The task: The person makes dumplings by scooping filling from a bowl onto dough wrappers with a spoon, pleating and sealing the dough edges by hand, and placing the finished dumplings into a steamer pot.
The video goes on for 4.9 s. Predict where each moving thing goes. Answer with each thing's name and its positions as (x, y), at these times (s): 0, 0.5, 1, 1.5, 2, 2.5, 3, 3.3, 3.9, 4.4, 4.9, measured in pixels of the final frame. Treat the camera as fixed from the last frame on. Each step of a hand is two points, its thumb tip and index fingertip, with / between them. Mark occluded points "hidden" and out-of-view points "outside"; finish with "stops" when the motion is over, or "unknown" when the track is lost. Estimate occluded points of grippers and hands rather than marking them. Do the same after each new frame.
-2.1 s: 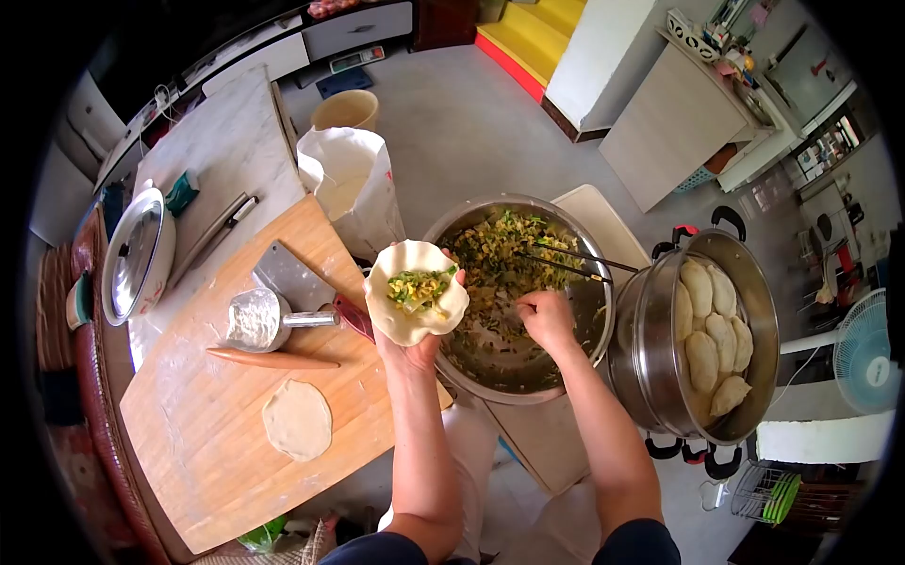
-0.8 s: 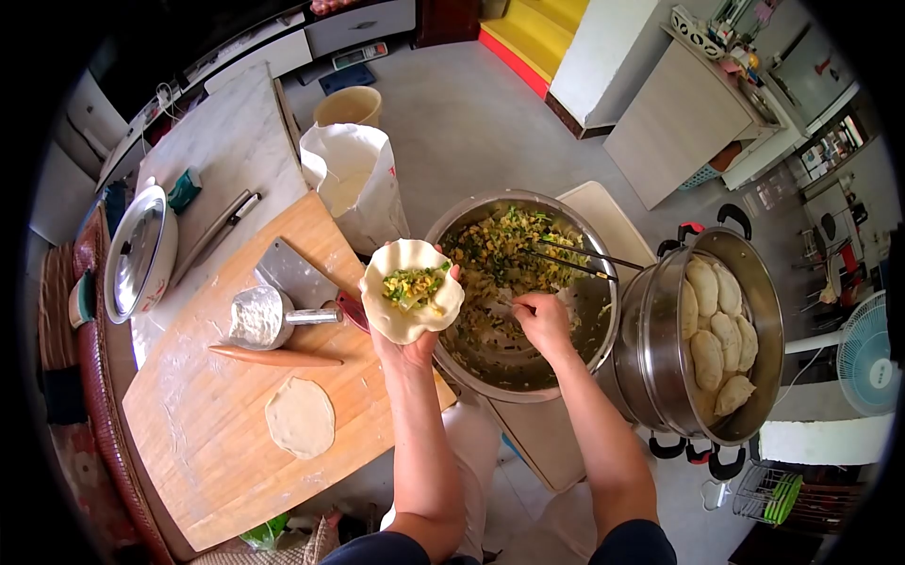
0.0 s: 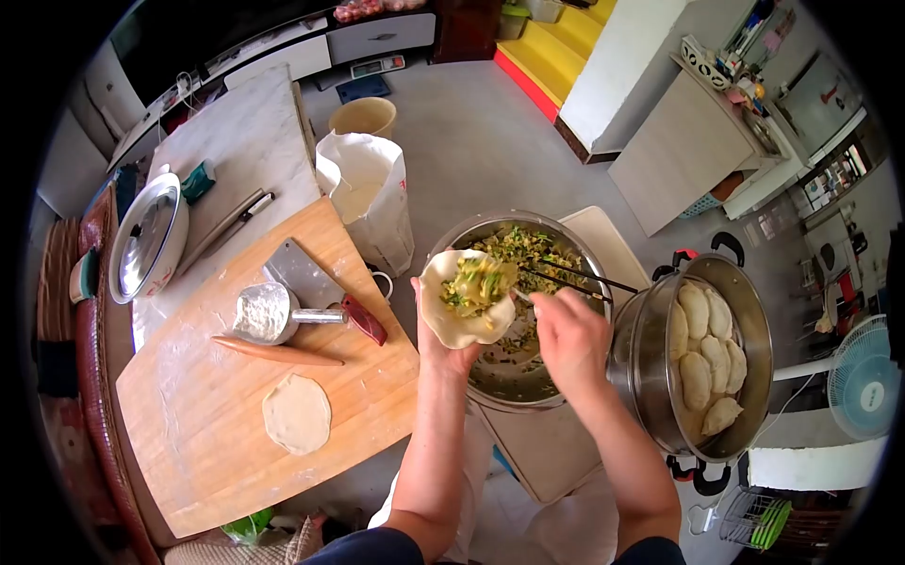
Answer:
dumpling wrapper with vegetable filling: (465, 297) (470, 301) (470, 303) (475, 305) (471, 305) (482, 309) (513, 321) (515, 320) (515, 321) (536, 329) (536, 337)
metal spoon: (506, 288) (495, 291) (501, 312) (504, 295) (517, 290) hidden hidden hidden hidden hidden hidden
left hand: (412, 278)/(452, 253) (422, 279)/(460, 252) (436, 274)/(466, 260) (444, 274)/(472, 257) (433, 277)/(464, 258) (450, 275)/(484, 260) (485, 281)/(526, 272) (487, 281)/(527, 272) (484, 282)/(524, 273) (502, 287)/(545, 279) (522, 300)/(560, 296)
right hand: (542, 311)/(538, 297) (547, 322)/(534, 300) (561, 314)/(558, 309) (546, 300)/(540, 301) (564, 300)/(558, 293) (561, 352)/(558, 345) (577, 341)/(572, 329) (583, 336)/(571, 325) (586, 331)/(578, 314) (554, 366)/(556, 357) (557, 352)/(566, 344)

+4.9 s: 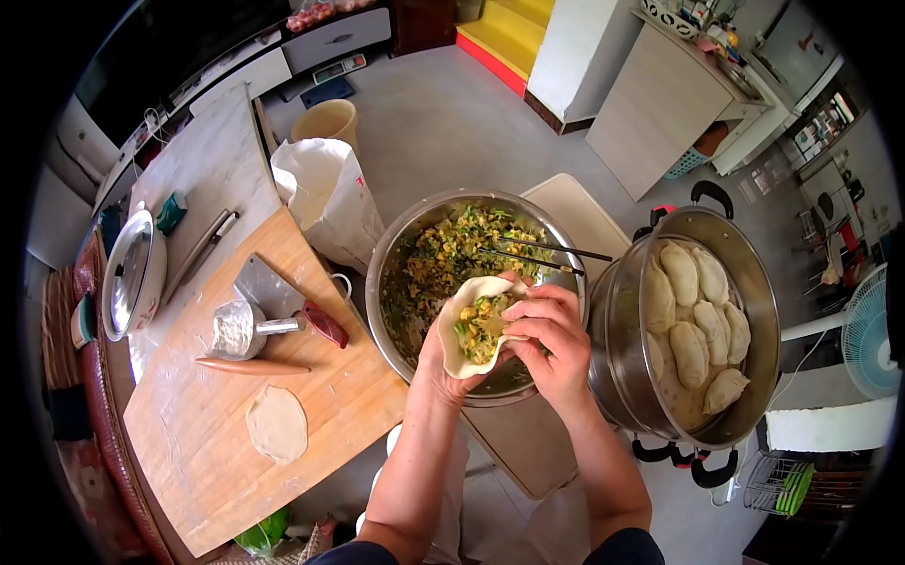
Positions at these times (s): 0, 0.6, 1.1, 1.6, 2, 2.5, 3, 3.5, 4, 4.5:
dumpling wrapper with vegetable filling: (481, 325) (488, 335) (492, 342) (497, 341) (493, 339) (465, 334) (463, 333) stops
left hand: (463, 285)/(505, 275) (483, 301)/(511, 296) (491, 316)/(505, 305) (477, 294)/(514, 301) (430, 291)/(507, 306) (410, 286)/(476, 303) (411, 285)/(474, 300) (416, 283)/(475, 295) (415, 285)/(473, 283) (402, 283)/(457, 287)
right hand: (508, 339)/(513, 329) (516, 332)/(526, 321) (516, 338)/(526, 318) (524, 336)/(529, 326) (522, 332)/(526, 320) (494, 326)/(497, 307) (491, 321)/(495, 314) (491, 322)/(497, 299) (488, 323)/(484, 303) (497, 322)/(505, 263)

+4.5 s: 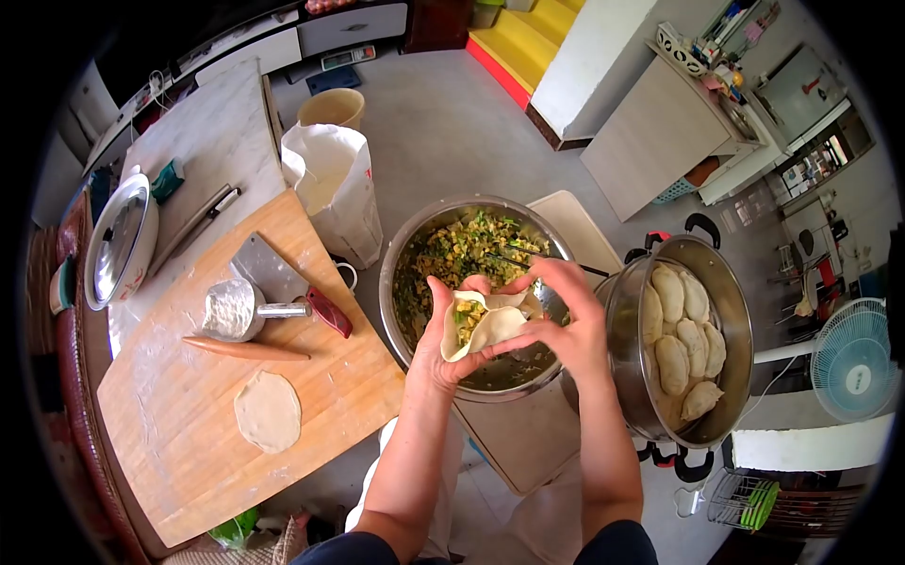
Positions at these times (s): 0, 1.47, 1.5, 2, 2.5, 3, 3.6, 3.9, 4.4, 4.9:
dumpling wrapper with vegetable filling: (485, 323) (520, 322) (521, 321) (525, 320) (534, 330) (539, 331) (544, 329) stops
left hand: (429, 278)/(483, 286) (501, 312)/(518, 295) (509, 322)/(519, 295) (517, 352)/(512, 291) (533, 355)/(527, 312) (495, 362)/(501, 297) (503, 329)/(501, 319) (510, 320)/(504, 309) (506, 343)/(503, 309) (506, 330)/(507, 308)
right hand: (520, 321)/(536, 269) (529, 336)/(522, 307) (531, 335)/(523, 306) (537, 363)/(535, 294) (531, 360)/(519, 292) (560, 362)/(536, 300) (558, 357)/(534, 297) (562, 349)/(540, 290) (564, 350)/(542, 289) (555, 355)/(534, 293)

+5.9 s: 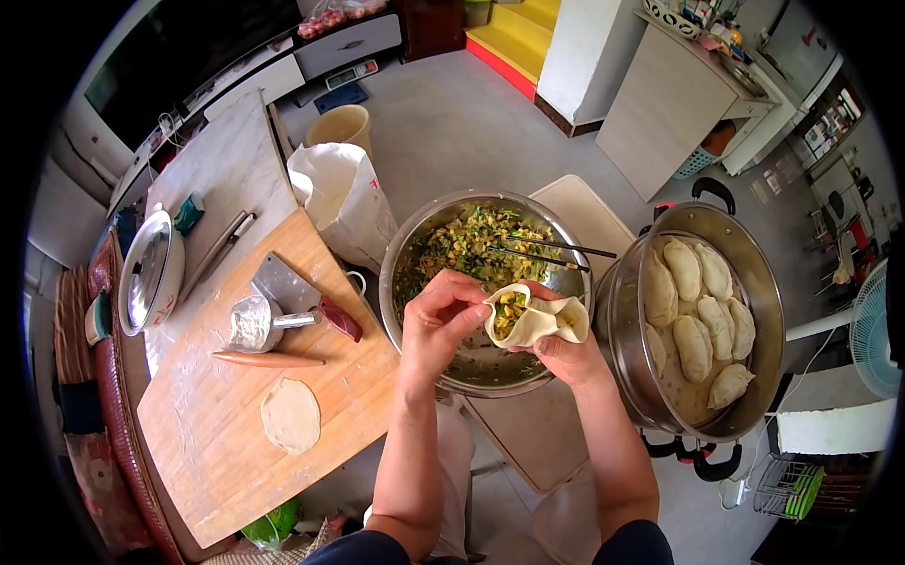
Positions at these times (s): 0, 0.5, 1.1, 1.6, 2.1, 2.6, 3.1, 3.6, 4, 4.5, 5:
left hand: (488, 311)/(486, 301) (496, 340)/(494, 302) (492, 318)/(489, 311) (493, 317)/(495, 298) (497, 311)/(491, 302) (504, 323)/(495, 309) (504, 318)/(497, 308) (505, 314)/(499, 304) (509, 323)/(509, 291) (503, 319)/(506, 303) (520, 323)/(511, 294)
right hand: (542, 344)/(522, 283) (543, 337)/(524, 279) (521, 350)/(518, 285) (517, 349)/(515, 287) (525, 335)/(515, 283) (511, 350)/(516, 284) (514, 334)/(522, 287) (516, 333)/(522, 290) (513, 341)/(518, 295) (512, 343)/(514, 300) (516, 333)/(522, 289)

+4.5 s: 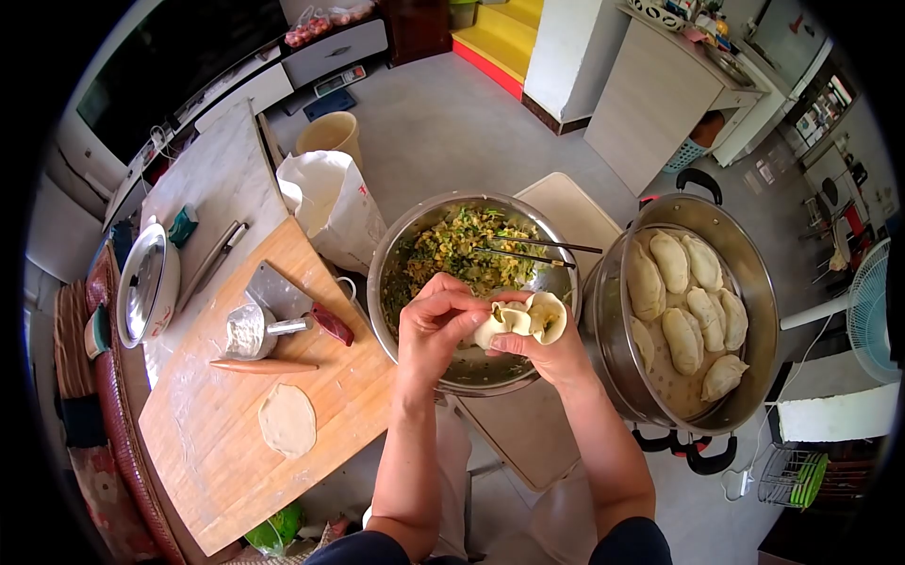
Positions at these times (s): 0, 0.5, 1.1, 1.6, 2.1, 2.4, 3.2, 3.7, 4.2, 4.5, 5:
left hand: (485, 318)/(487, 302) (502, 321)/(492, 293) (498, 317)/(492, 291) (497, 315)/(493, 299) (503, 316)/(498, 298) (506, 317)/(502, 300) (486, 316)/(479, 297) (489, 327)/(480, 293) (488, 320)/(479, 296) stops
right hand: (495, 341)/(497, 299) (498, 331)/(505, 288) (496, 334)/(500, 293) (494, 336)/(497, 293) (489, 340)/(494, 300) (490, 342)/(493, 298) (515, 332)/(517, 281) (515, 344)/(517, 288) (512, 340)/(509, 286) (506, 343)/(505, 291) (500, 344)/(501, 293)

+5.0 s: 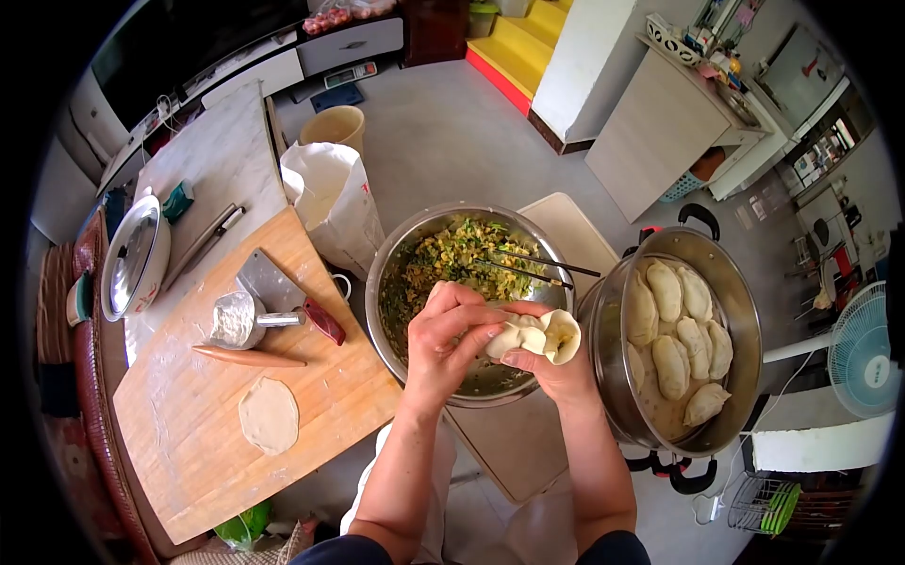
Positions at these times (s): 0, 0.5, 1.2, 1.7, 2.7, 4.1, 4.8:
dumpling wrapper with vegetable filling: (533, 336) (510, 339) (501, 344) stops
left hand: (502, 334)/(499, 311) (507, 383)/(508, 295) (504, 378)/(504, 294) (503, 378)/(511, 316) (504, 360)/(511, 318) (501, 363)/(510, 321) (498, 357)/(508, 325)
right hand: (503, 358)/(508, 308) (495, 368)/(501, 313) (494, 367)/(509, 299) (518, 363)/(517, 334) (522, 349)/(522, 338) (531, 358)/(528, 347) (521, 346)/(528, 328)

